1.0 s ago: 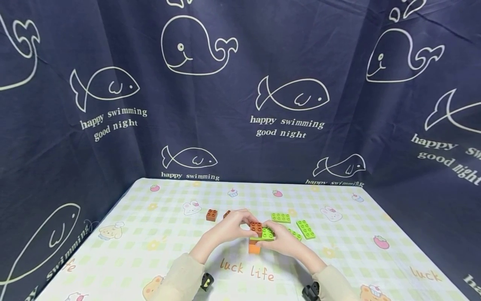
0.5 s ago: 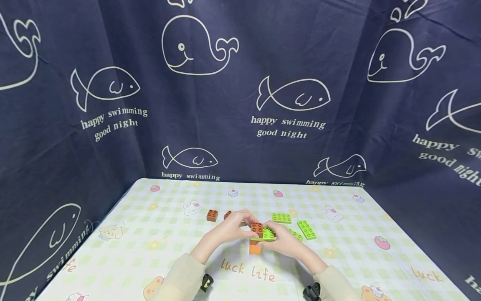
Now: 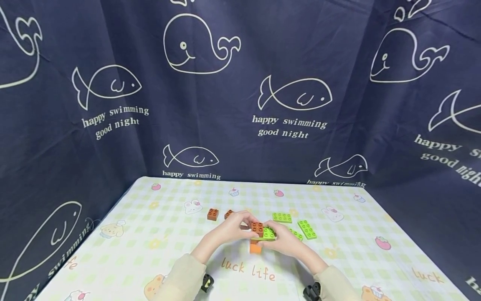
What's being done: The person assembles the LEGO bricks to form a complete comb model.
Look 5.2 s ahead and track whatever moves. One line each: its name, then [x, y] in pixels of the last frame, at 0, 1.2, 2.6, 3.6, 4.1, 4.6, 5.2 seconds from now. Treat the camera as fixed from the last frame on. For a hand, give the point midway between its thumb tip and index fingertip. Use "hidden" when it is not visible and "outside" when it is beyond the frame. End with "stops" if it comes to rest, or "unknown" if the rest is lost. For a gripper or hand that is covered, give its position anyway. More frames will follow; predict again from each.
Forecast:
right hand: [261, 237] [264, 238] [288, 223] [296, 227] [294, 232] [294, 236] [293, 238]

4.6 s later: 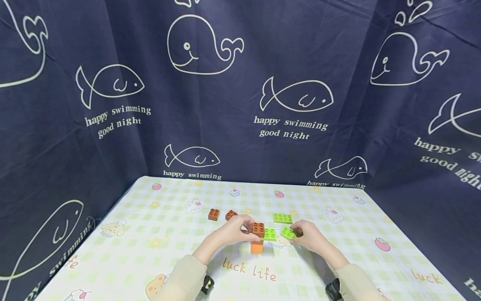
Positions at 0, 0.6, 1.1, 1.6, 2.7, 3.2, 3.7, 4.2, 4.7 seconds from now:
lime green 2x4 LEGO plate: [292, 234] [291, 235] [291, 233] [291, 230] [286, 219] [279, 217] [273, 219] [267, 222] [265, 224]
right hand: [295, 237] [294, 238] [293, 236] [294, 232] [289, 219] [282, 218] [275, 220] [269, 222] [266, 225]

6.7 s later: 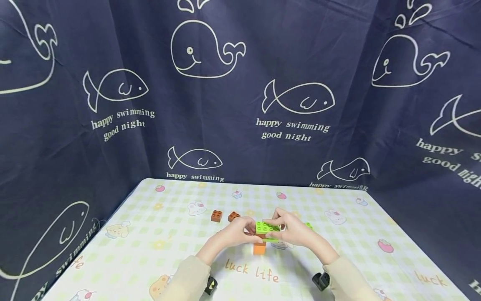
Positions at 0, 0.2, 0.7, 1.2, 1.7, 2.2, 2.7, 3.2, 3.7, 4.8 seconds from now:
left hand: [264, 238] [264, 238] [265, 238] [265, 238] [265, 238] [264, 239] [261, 236] [259, 230] [253, 221] [248, 212]

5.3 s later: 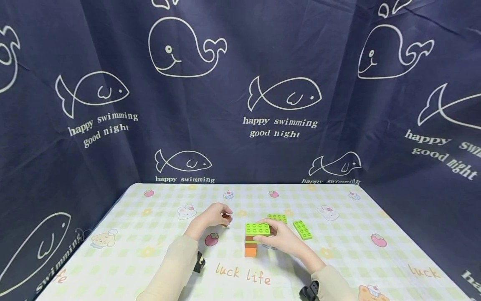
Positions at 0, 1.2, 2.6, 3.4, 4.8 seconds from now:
brown 2x2 LEGO brick: [225, 219] [226, 220] [229, 219] [233, 220] [240, 216]
left hand: [235, 219] [235, 222] [236, 220] [241, 222] [248, 217]

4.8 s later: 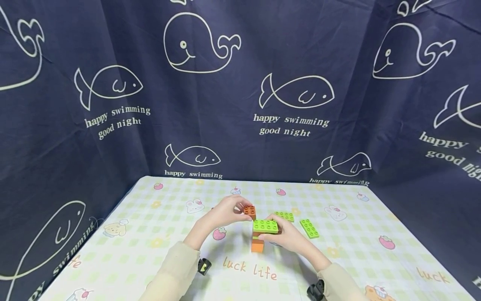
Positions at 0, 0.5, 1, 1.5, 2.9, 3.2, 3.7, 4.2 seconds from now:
brown 2x2 LEGO brick: [250, 212] [253, 215] [257, 216] [259, 219] stops
left hand: [257, 214] [261, 216] [264, 219] [267, 222] stops

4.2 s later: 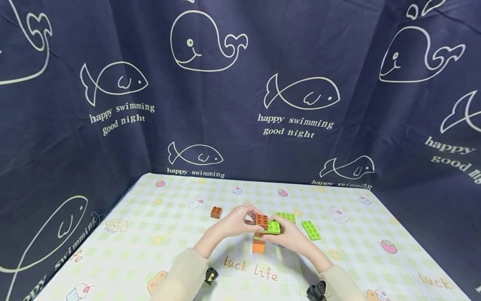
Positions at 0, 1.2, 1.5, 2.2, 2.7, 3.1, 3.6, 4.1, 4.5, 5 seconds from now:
right hand: [267, 232] [282, 233] [288, 232] [301, 223] [309, 224] [313, 225] [314, 229] [315, 231] stops

